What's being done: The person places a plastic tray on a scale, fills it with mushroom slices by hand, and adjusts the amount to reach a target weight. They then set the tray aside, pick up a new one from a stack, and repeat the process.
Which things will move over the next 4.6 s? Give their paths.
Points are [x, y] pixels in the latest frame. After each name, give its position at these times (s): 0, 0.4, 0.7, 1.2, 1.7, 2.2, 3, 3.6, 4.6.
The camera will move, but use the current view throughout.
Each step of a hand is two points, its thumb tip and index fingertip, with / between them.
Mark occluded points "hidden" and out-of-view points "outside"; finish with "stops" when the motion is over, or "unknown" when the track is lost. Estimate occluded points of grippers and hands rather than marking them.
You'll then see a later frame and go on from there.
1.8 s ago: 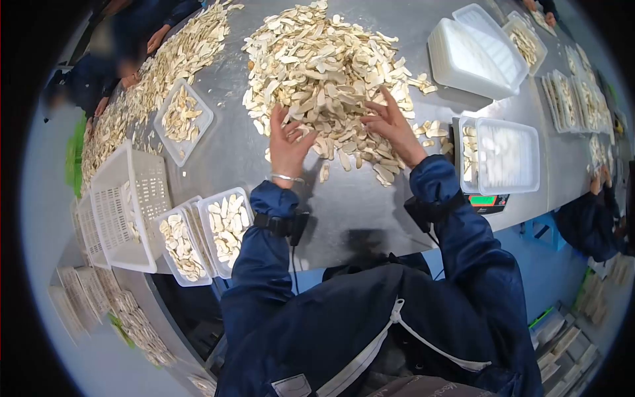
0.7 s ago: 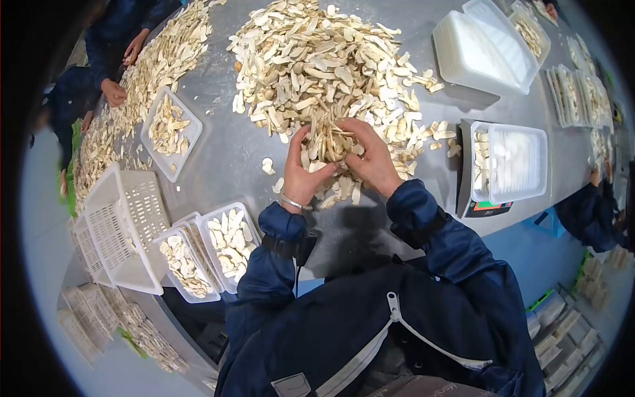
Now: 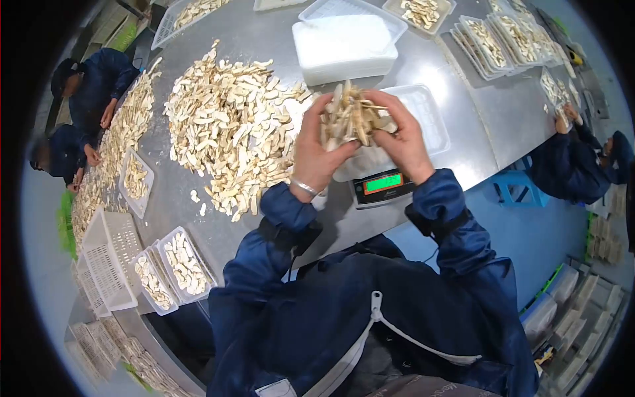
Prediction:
large handful of mushroom slices: [351, 117] [386, 129] stops
small handful of mushroom slices: hidden hidden [228, 182] [234, 167] [312, 113] [370, 135] hidden hidden hidden
left hand: [358, 144]/[332, 97] [333, 146]/[311, 115] [246, 184]/[210, 172] [242, 168]/[227, 156] [314, 123]/[311, 104] [298, 142]/[305, 147] [367, 271]/[362, 276] [347, 246]/[345, 239] [346, 207]/[351, 200]
right hand: [378, 132]/[368, 97] [459, 126]/[445, 99] [456, 175]/[450, 165] [381, 246]/[376, 230] [372, 257]/[367, 247] [411, 269]/[407, 259] [444, 285]/[441, 282] [431, 327]/[428, 327] [431, 292]/[430, 292]

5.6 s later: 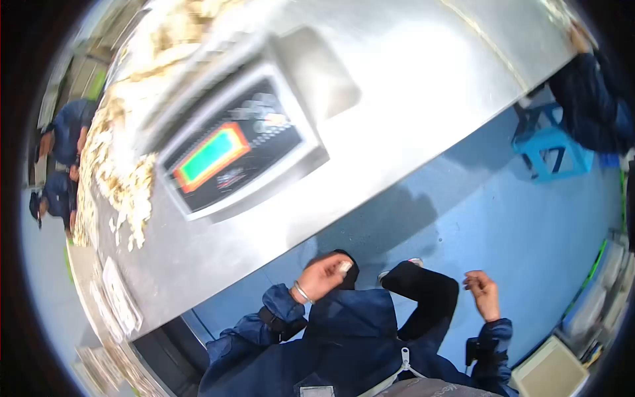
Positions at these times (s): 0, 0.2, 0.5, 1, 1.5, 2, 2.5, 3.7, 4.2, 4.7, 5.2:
clear plastic tray: [179, 45] [179, 45] [179, 45] [156, 59] [181, 66] [180, 59] stops
small mushroom slice: [343, 268] [259, 355] [100, 303] hidden hidden hidden hidden hidden hidden hidden hidden
few mushroom slices: hidden hidden hidden hidden hidden hidden hidden [84, 173] [74, 140] [82, 74] hidden
left hand: [342, 275]/[349, 263] [285, 348]/[297, 333] [130, 295]/[129, 273] [65, 190]/[62, 170] [103, 126]/[102, 110] [87, 124]/[90, 118] [139, 46]/[142, 19] [83, 171]/[85, 166] [73, 134]/[76, 128] [81, 66]/[91, 58] [79, 145]/[82, 143]
right hand: [470, 282]/[467, 278] [444, 314]/[438, 306] [358, 361]/[355, 339] unknown

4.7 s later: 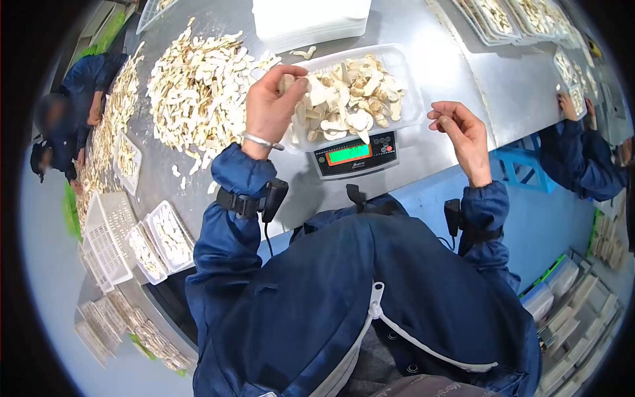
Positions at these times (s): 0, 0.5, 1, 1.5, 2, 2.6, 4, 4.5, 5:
clear plastic tray: [355, 94] [355, 94] [355, 94] [355, 94] [355, 94] [355, 94] [353, 94] [342, 95] [324, 91]
clear plastic tray: [344, 100] [344, 100] [344, 100] [344, 100] [344, 100] [344, 100] [350, 98] [341, 99] [325, 94]
large handful of mushroom slices: [350, 97] [350, 97] [350, 97] [350, 97] [350, 97] [350, 97] [351, 95] [342, 97] [325, 92]
left hand: [306, 80]/[307, 74] [235, 116]/[234, 115] [231, 139]/[237, 143] [210, 137]/[211, 123] [229, 138]/[238, 141] [234, 166]/[239, 171] [318, 124]/[312, 97] [282, 122]/[265, 104] [246, 124]/[239, 104]
right hand: [442, 118]/[434, 107] [443, 117]/[434, 106] [432, 112]/[423, 101] [428, 118]/[420, 107] [445, 115]/[436, 108] [420, 161]/[409, 155] [417, 98]/[419, 92] [412, 98]/[409, 93] [398, 91]/[394, 85]

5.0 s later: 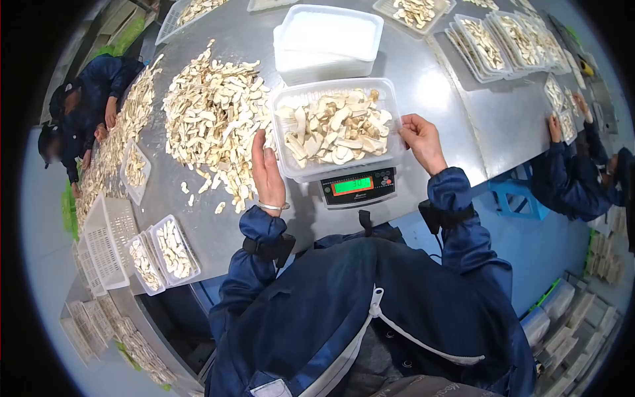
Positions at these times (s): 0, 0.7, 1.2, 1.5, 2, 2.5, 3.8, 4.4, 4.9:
clear plastic tray: [335, 127] [344, 135] [369, 133] [440, 105] [490, 34] stops
clear plastic tray: [335, 130] [343, 138] [367, 136] [441, 107] [490, 35] [487, 37] hidden hidden hidden
clear plastic tray: [330, 33] [330, 33] [330, 33] [330, 33] [330, 33] [330, 33] [344, 39] [336, 72] [319, 40]
large handful of mushroom slices: [335, 128] [344, 136] [366, 134] [437, 106] [490, 34] stops
left hand: [267, 151]/[260, 132] [294, 158]/[282, 142] [312, 150]/[307, 131] [356, 106]/[351, 92] [316, 136]/[308, 129] [318, 140]/[315, 133] [271, 164]/[266, 152] [321, 101]/[315, 95] [293, 168]/[293, 159]
right hand: [399, 130]/[396, 125] [409, 136]/[411, 133] [423, 146]/[419, 143] [483, 138]/[481, 133] [506, 67]/[505, 67] [509, 81]/[510, 78] [401, 46]/[402, 46] [384, 77]/[385, 78] [359, 22]/[364, 18]

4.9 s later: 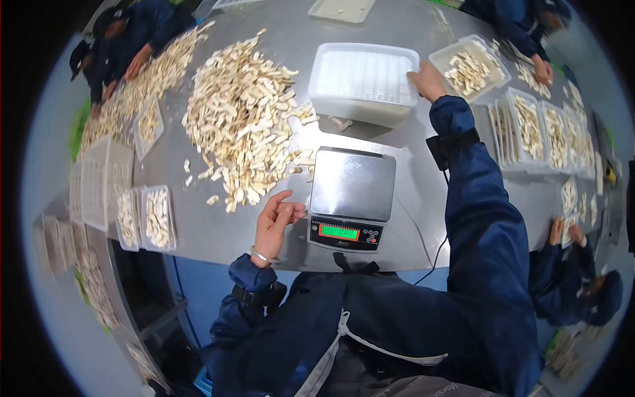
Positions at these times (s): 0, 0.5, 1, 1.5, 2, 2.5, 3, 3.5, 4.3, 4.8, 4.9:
bunch of mushroom slices: hidden hidden hidden [254, 183] [253, 177] [226, 163] [215, 166] [226, 158] hidden hidden hidden
left hand: [288, 205]/[292, 193] [265, 217]/[270, 208] [313, 193]/[322, 182] [285, 181]/[293, 172] [253, 196]/[260, 188] [216, 183]/[221, 171] [197, 189]/[201, 177] [241, 207]/[250, 200] [312, 207]/[303, 188] [328, 186]/[320, 172] [325, 190]/[317, 174]
right hand: [409, 73]/[415, 70] [343, 128]/[341, 127] [326, 139]/[324, 126] [347, 129]/[347, 128] [274, 128]/[263, 117] [255, 168]/[234, 160] [236, 172]/[225, 164] [346, 105]/[344, 99] [358, 100]/[357, 97] [375, 75]/[375, 69] [386, 66]/[387, 62]

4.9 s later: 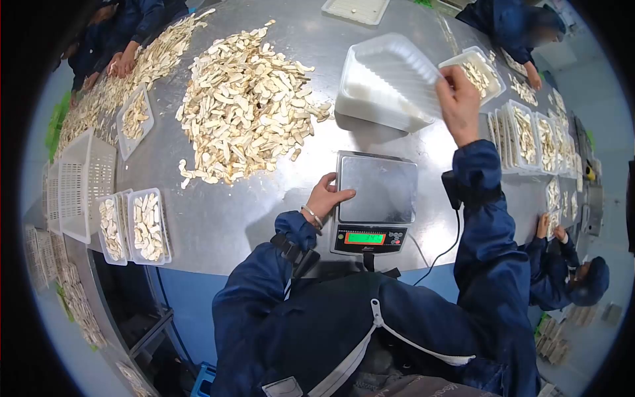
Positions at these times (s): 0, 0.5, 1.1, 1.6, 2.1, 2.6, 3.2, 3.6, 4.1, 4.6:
clear plastic tray: [399, 75] [428, 126] [334, 201] [350, 200] [380, 176] [368, 166] [419, 158] [418, 148] [347, 181] [342, 184]
clear plastic tray: [397, 78] [422, 125] [328, 197] [344, 197] [374, 174] [363, 166] [321, 159] [339, 174] stops
digital scale with green display: [374, 201] [336, 201] [337, 218] stops
left hand: [352, 193]/[337, 177] [306, 193]/[292, 175] [338, 250]/[316, 180] [344, 256]/[330, 186] [375, 249]/[353, 175] [370, 233]/[343, 165] [290, 176]/[293, 151] [307, 175]/[300, 156] [273, 222]/[264, 203] [236, 239]/[229, 224]
right hand: [441, 79]/[441, 75] [465, 133]/[461, 125] [340, 234]/[336, 215] [352, 250]/[346, 201] [390, 227]/[375, 192] [379, 228]/[369, 186] [469, 175]/[463, 163] [460, 170]/[463, 167] [339, 224]/[338, 220] [347, 228]/[343, 216]

